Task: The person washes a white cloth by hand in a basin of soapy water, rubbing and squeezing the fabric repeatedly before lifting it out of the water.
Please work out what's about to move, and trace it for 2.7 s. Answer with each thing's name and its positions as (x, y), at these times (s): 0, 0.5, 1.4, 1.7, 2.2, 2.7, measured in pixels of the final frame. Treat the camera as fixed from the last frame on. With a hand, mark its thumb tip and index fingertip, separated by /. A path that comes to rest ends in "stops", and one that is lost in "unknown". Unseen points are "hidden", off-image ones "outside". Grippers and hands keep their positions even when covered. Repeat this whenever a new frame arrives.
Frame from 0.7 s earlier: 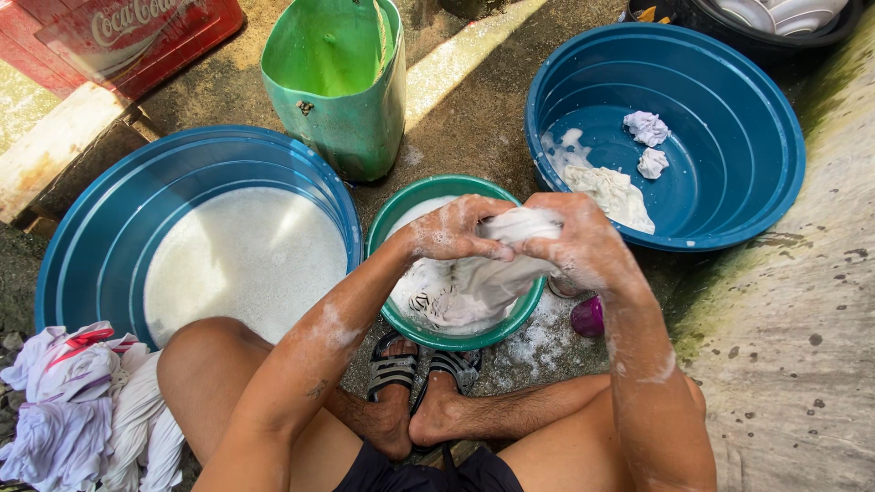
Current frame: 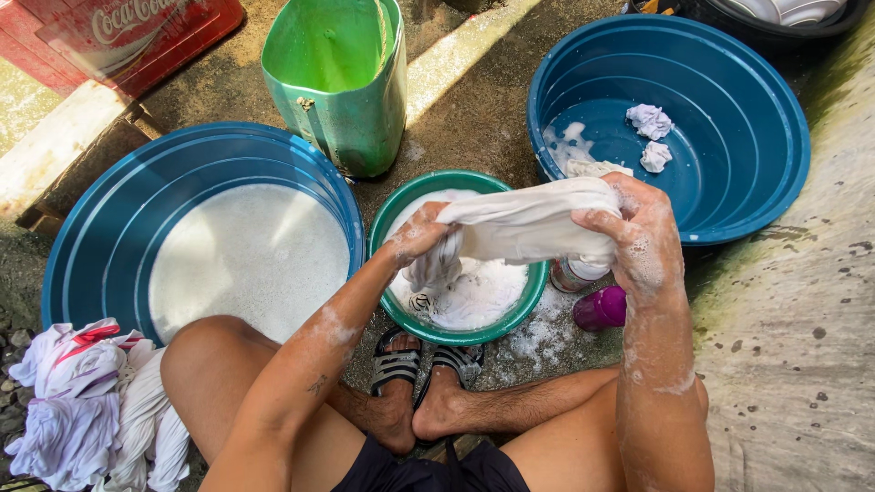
wet white cloth with black print: (509, 230) (467, 211) (450, 261) (438, 259) (450, 259) (455, 262)
left hand: (462, 225)/(472, 220) (473, 155)/(485, 151) (432, 295)/(424, 276) (424, 274)/(420, 267) (411, 286)/(408, 284) (415, 283)/(416, 256)
right hand: (573, 218)/(579, 200) (480, 260)/(507, 180) (470, 235)/(483, 215) (446, 219)/(447, 194) (485, 242)/(496, 231) (496, 259)/(492, 251)

